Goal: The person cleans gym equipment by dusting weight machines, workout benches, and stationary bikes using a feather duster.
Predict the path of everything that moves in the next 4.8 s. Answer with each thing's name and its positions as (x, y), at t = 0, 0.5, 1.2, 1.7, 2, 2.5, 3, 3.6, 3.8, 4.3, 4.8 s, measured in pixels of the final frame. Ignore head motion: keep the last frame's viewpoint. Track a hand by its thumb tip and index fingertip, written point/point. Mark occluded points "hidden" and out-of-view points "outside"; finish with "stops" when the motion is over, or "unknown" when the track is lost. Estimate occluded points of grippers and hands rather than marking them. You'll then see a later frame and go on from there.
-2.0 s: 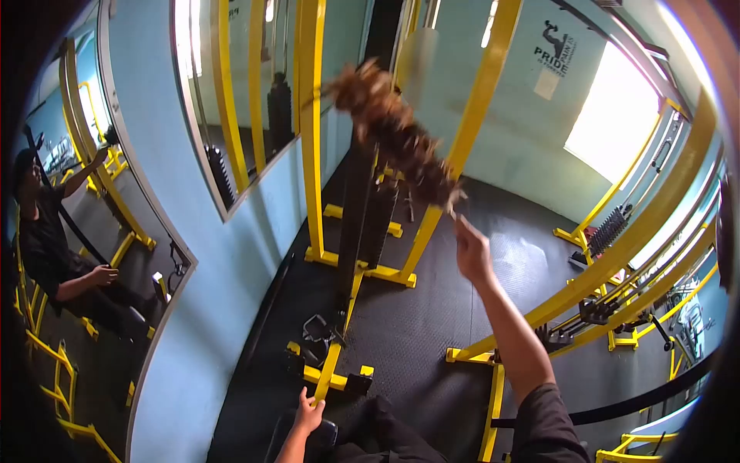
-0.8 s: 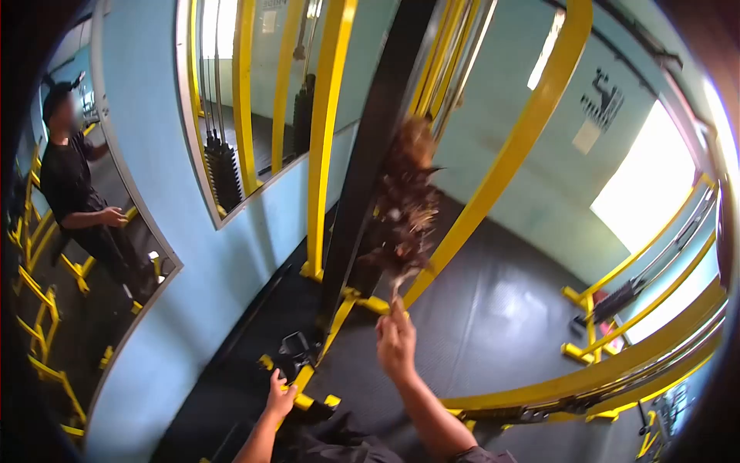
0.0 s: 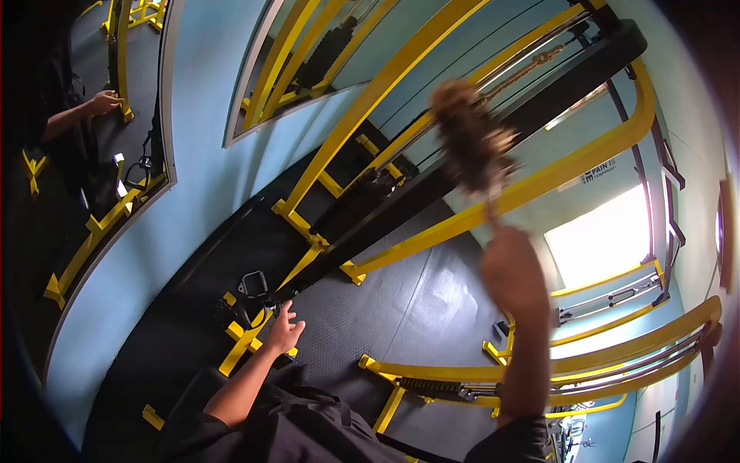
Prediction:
brown feather duster: (475, 148) (281, 318) (400, 367) (436, 336) (448, 332) (477, 333) (485, 352) (489, 377) (501, 381) (522, 398) (551, 427)
left hand: (303, 326)/(288, 302) (271, 332)/(259, 313) (325, 341)/(323, 329) (376, 333)/(369, 323) (418, 318)/(413, 311) (433, 286)/(430, 281) (480, 301)/(477, 299) (500, 319)/(496, 317) (498, 325)/(495, 323) (525, 356)/(522, 355) (534, 383)/(532, 383)
right hand: (498, 251)/(490, 237) (292, 352)/(290, 346) (386, 412)/(383, 413) (423, 367)/(420, 368) (434, 360)/(430, 361) (462, 344)/(456, 347) (473, 350)/(467, 355) (483, 376)/(480, 375) (492, 382)/(488, 382) (518, 394)/(515, 395) (543, 423)/(544, 426)

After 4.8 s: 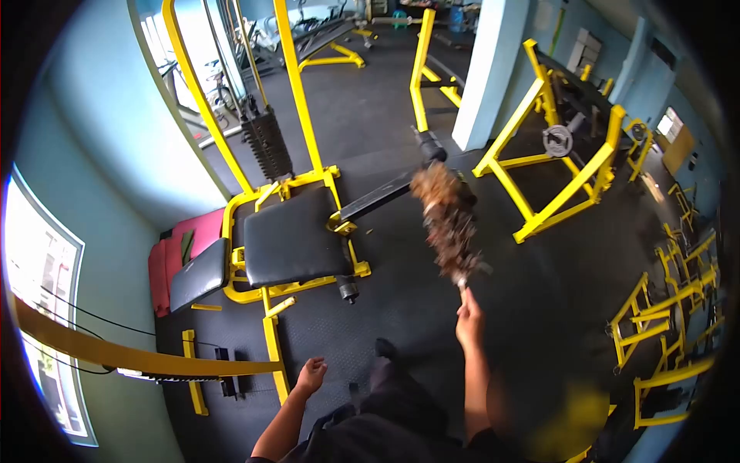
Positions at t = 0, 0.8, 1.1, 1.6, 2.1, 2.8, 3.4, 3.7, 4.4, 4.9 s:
brown feather duster: (449, 228) (332, 215) (333, 201) (293, 213) (262, 266) (382, 278) (336, 265) (320, 203) (255, 253) (208, 239)
left hand: (326, 365)/(322, 360) (281, 275)/(271, 266) (272, 272)/(254, 260) (264, 269)/(247, 260) (243, 266)/(234, 271) (270, 291)/(254, 295) (267, 294)/(251, 297) (268, 281)/(253, 275) (254, 278)/(253, 280) (209, 293)/(216, 298)
right hand: (465, 305)/(468, 290) (349, 260)/(353, 254) (332, 244)/(338, 240) (307, 257)/(306, 246) (315, 273)/(308, 265) (425, 313)/(423, 310) (393, 299)/(386, 289) (334, 246)/(336, 240) (292, 269)/(291, 263) (238, 235)/(236, 235)

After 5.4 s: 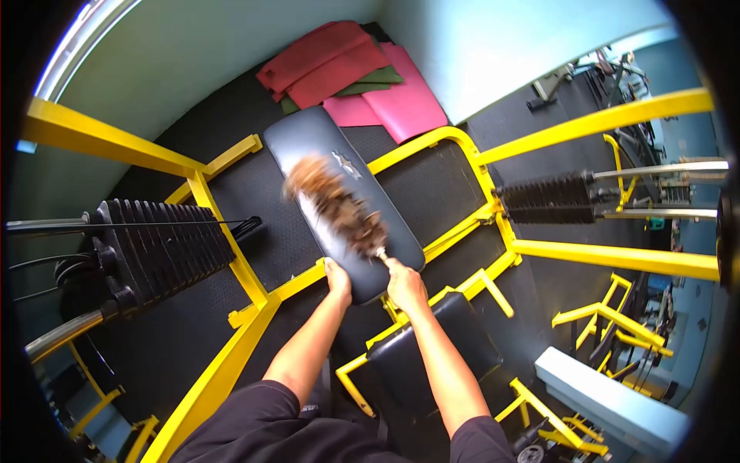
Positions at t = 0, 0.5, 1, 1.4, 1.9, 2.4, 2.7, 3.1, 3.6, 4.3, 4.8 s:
brown feather duster: (341, 211) (318, 133) (277, 154) (355, 226) (401, 296) (454, 414) (423, 462) outside (491, 441) (534, 408) (575, 374)
left hand: (323, 256)/(333, 260) (334, 257)/(327, 263) (333, 257)/(326, 263) (333, 259)/(328, 264) (332, 262)/(324, 266) (378, 365)/(374, 363) (425, 445)/(413, 443) (461, 461)/(465, 454) (517, 461)/(520, 460) (519, 454)/(519, 452) (582, 407)/(581, 405)
right hand: (394, 270)/(391, 263) (359, 175)/(357, 173) (335, 166)/(333, 167) (396, 302)/(395, 289) (417, 380)/(421, 367) (416, 460)/(424, 455) outside outside outside (524, 434)/(524, 431) (565, 400)/(567, 394)

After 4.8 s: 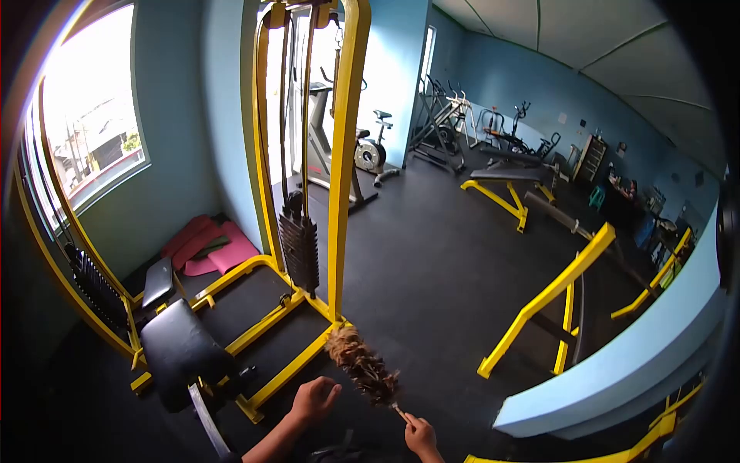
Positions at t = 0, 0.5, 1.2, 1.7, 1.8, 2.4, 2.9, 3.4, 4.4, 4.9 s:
brown feather duster: (365, 369) (371, 156) (358, 230) (360, 297) (345, 281) (361, 153) (362, 129) (354, 203) (391, 221) (408, 186)
left hand: (339, 390)/(334, 387) (360, 286)/(356, 277) (338, 242)/(321, 227) (327, 288)/(313, 275) (324, 286)/(311, 274) (352, 204)/(337, 181) (350, 157)/(340, 142) (349, 185)/(330, 173) (363, 256)/(363, 260) (362, 209)/(361, 214)
right hand: (409, 426)/(408, 415) (435, 201)/(427, 191) (417, 254)/(411, 248) (378, 307)/(379, 309) (366, 301)/(366, 300) (371, 197)/(370, 196) (391, 173)/(386, 170) (399, 212)/(396, 213) (414, 234)/(414, 235) (420, 202)/(420, 205)

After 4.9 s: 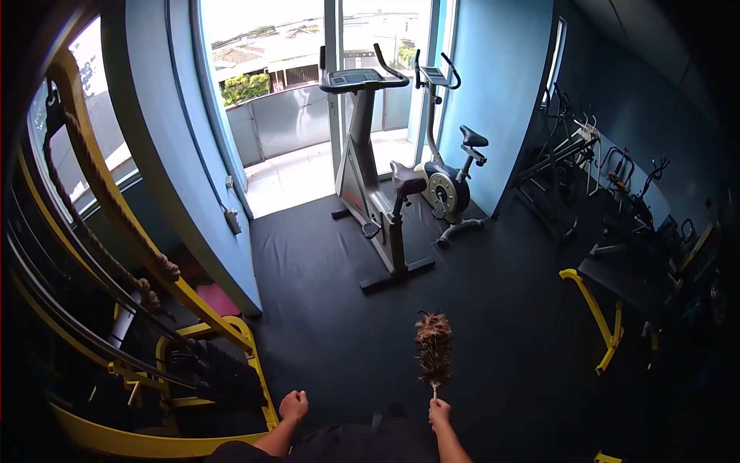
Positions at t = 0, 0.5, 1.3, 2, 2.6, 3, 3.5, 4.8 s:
brown feather duster: (434, 352) (439, 326) (438, 165) (341, 72) (338, 54) (339, 84) (356, 71) (399, 67)
left hand: (302, 394)/(298, 398) (307, 389)/(285, 380) (312, 243)/(299, 238) (327, 125)/(325, 127) (323, 76)/(319, 76) (320, 75)/(320, 76) (313, 83)/(317, 83) (344, 86)/(339, 90)
right hand: (431, 399)/(428, 405) (452, 369)/(452, 370) (433, 208)/(434, 212) (371, 91)/(368, 86) (360, 71)/(358, 67) (369, 80)/(366, 79) (381, 79)/(379, 77) (410, 84)/(412, 84)

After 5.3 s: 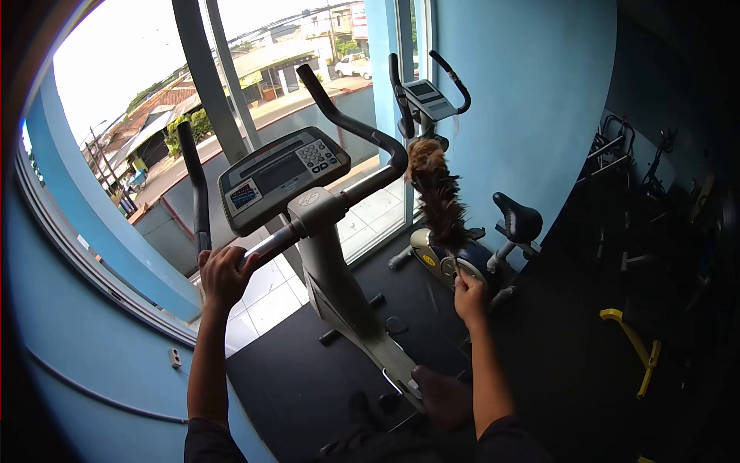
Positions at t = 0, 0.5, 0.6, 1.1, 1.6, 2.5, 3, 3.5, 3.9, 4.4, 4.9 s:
brown feather duster: (439, 201) (327, 335) (324, 316) (319, 280) (313, 317) (333, 333) (348, 358) (374, 400) (398, 415) (442, 396) (418, 367)
left hand: (256, 256)/(242, 261) (284, 297)/(260, 271) (266, 291)/(242, 267) (235, 285)/(202, 268) (284, 384)/(271, 379) (291, 416)/(277, 410) (321, 419)/(309, 414) (360, 454)/(346, 452) outside/(364, 462) outside (400, 425)/(383, 413)
right hand: (457, 278)/(458, 270) (398, 395)/(395, 383) (396, 385)/(391, 373) (364, 335)/(363, 323) (343, 325)/(343, 318) (363, 346)/(362, 336) (367, 361)/(373, 359) (389, 385)/(392, 380) (412, 411)/(416, 406) (464, 404)/(465, 397) (471, 401)/(466, 394)

